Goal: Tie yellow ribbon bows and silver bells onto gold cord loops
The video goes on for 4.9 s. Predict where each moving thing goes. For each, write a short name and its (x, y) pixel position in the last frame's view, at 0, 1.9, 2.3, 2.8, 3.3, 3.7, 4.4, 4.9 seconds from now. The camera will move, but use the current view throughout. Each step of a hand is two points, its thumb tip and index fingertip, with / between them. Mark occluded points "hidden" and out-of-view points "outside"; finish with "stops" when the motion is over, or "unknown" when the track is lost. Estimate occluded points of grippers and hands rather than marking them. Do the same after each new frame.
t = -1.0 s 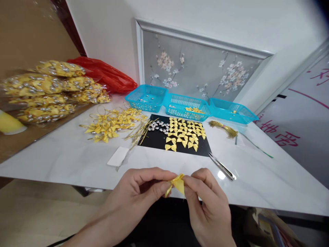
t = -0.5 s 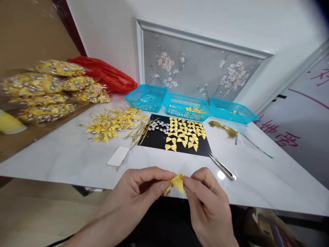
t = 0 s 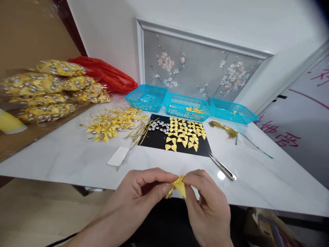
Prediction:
yellow ribbon bow: (176, 186) (172, 173) stops
silver bell: hidden hidden hidden hidden hidden (181, 148) (185, 165) (184, 171)
needle with yellow thread: hidden (198, 190) (185, 186) (188, 165) (191, 163) (190, 161) (185, 163) (185, 167)
left hand: (171, 184)/(180, 182) (166, 172)/(174, 172) (165, 172)/(173, 174) (169, 131)/(169, 125) (174, 132)/(174, 126) (181, 150)/(181, 144) (189, 166)/(184, 161) (188, 172)/(186, 169)
right hand: (187, 181)/(178, 184) (215, 194)/(211, 209) (194, 183)/(186, 188) (191, 165)/(186, 166) (194, 163)/(189, 165) (194, 162)/(189, 164) (193, 165)/(184, 168) (191, 169)/(183, 171)

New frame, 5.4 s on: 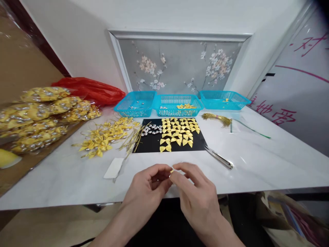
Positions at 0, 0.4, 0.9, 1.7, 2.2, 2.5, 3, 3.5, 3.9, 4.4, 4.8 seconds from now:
yellow ribbon bow: (168, 177) (168, 177) (174, 186) (174, 184) (167, 184) (167, 182) (168, 182) (168, 184) (172, 185) stops
silver bell: (170, 176) (162, 181) (170, 187) (165, 191) (160, 189) (161, 188) (163, 188) (163, 190) hidden hidden hidden
needle with yellow thread: (173, 169) (177, 177) (186, 191) (195, 208) (172, 187) (171, 186) (172, 186) (171, 188) (167, 197) (169, 201) (169, 201)
left hand: (175, 179)/(177, 175) (163, 181)/(165, 180) (172, 188)/(176, 193) (168, 191)/(169, 193) (160, 188)/(162, 180) (159, 187)/(162, 178) (160, 187)/(162, 180) (158, 189)/(163, 181) (156, 192)/(166, 198) (154, 196)/(165, 200) (156, 193)/(166, 197)
right hand: (183, 177)/(168, 180) (201, 174)/(194, 181) (204, 176)/(205, 187) (224, 198)/(224, 208) (186, 194)/(174, 190) (185, 192)/(173, 188) (186, 192)/(173, 188) (187, 192)/(173, 189) (185, 190)/(174, 193) (185, 192)/(170, 191) (189, 190)/(170, 186)

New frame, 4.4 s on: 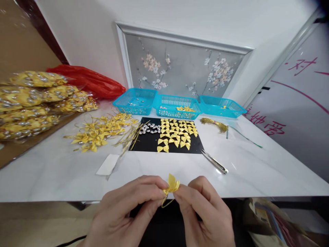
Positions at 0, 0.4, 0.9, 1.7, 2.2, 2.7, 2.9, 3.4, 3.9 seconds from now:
yellow ribbon bow: (171, 186) (171, 186) (171, 188) (171, 187) (171, 185) (171, 205) (171, 209) (170, 206) (173, 204)
needle with yellow thread: (168, 202) (168, 201) (167, 205) (166, 206) (165, 197) (169, 194) (165, 199) (176, 184) (177, 180)
left hand: (153, 196)/(165, 200) (155, 193)/(166, 197) (154, 198)/(164, 199) (153, 198)/(165, 200) (157, 195)/(167, 200) (166, 203)/(159, 187) (166, 210)/(161, 185) (171, 206)/(167, 191) (171, 214)/(168, 209)
right hand: (184, 194)/(169, 191) (187, 192)/(170, 187) (181, 192)/(168, 191) (180, 193)/(166, 193) (177, 192)/(174, 189) (171, 187)/(169, 191) (161, 202)/(168, 204) (186, 150)/(192, 153) (197, 142)/(199, 146)

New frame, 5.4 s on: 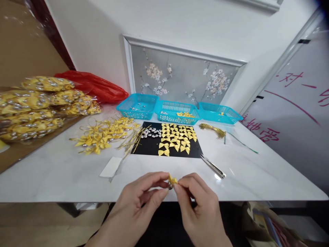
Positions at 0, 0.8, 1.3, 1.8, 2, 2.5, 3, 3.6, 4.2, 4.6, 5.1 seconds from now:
yellow ribbon bow: (172, 181) (174, 180) (163, 172) stops
silver bell: (170, 187) hidden hidden (165, 174) stops
gold cord: hidden hidden hidden hidden hidden (136, 140) (167, 176) (179, 168) (174, 187) (177, 180) (172, 185)
left hand: (166, 189)/(170, 179) (167, 179)/(171, 179) (163, 173)/(167, 175) (135, 153)/(137, 154) (136, 150)/(135, 154) (135, 154)/(134, 166) (164, 172)/(164, 186) (160, 184)/(167, 182) (161, 186)/(180, 189) (173, 205)/(182, 219) (172, 185)/(167, 203)
right hand: (180, 187)/(174, 193) (221, 172)/(222, 151) (191, 170)/(187, 160) (186, 170)/(184, 169) (186, 169)/(184, 170) (180, 171)/(172, 168) (168, 179)/(163, 181) (199, 159)/(200, 161) (187, 157)/(185, 164) (177, 166)/(175, 173) (184, 183)/(172, 179)

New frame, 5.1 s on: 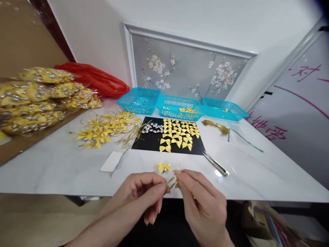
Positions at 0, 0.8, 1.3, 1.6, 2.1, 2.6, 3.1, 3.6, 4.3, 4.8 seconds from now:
gold cord: (172, 183) (168, 191) (170, 188) (171, 192) (168, 195) (167, 197) (165, 197) (160, 196) (169, 193) (170, 191)
needle with yellow thread: (173, 185) (171, 177) hidden hidden hidden hidden hidden hidden (181, 188) hidden
left hand: (172, 183)/(166, 201) (170, 187)/(166, 206) (168, 187)/(168, 205) (169, 191)/(162, 217) (164, 193)/(158, 213) (165, 195)/(156, 216) (163, 193)/(157, 214) (161, 200)/(155, 211) (163, 194)/(155, 213) (165, 191)/(164, 207)
right hand: (185, 181)/(173, 177) (179, 187)/(165, 179) (178, 190)/(169, 173) (172, 191)/(170, 193) (173, 191)/(171, 198) (171, 193)/(169, 200) (169, 195)/(170, 200) (174, 192)/(171, 203) (171, 196)/(167, 197) (174, 191)/(173, 202)

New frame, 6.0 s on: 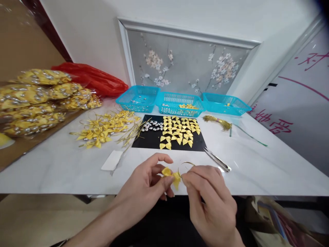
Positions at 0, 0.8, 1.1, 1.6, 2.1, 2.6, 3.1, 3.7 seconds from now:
yellow ribbon bow: (172, 176) (171, 180) (172, 174) (172, 180) (174, 180) (173, 184) (172, 185) (171, 188)
gold cord: (187, 163) (178, 173) (159, 207) (173, 196) (172, 198) (171, 204) (169, 204) (168, 201)
needle with yellow thread: hidden hidden (169, 186) hidden hidden hidden (192, 198) hidden
left hand: (176, 174)/(174, 165) (175, 182)/(175, 183) (175, 178)/(175, 176) (170, 184)/(173, 190) (169, 184)/(176, 193) (169, 184)/(172, 198) (169, 184)/(172, 202) (168, 187)/(171, 205)
right hand: (191, 178)/(181, 182) (184, 187)/(173, 198) (173, 199)/(169, 212) (183, 185)/(172, 188) (182, 187)/(174, 194) (179, 192)/(172, 193) (180, 192)/(173, 196) (180, 191)/(173, 197)

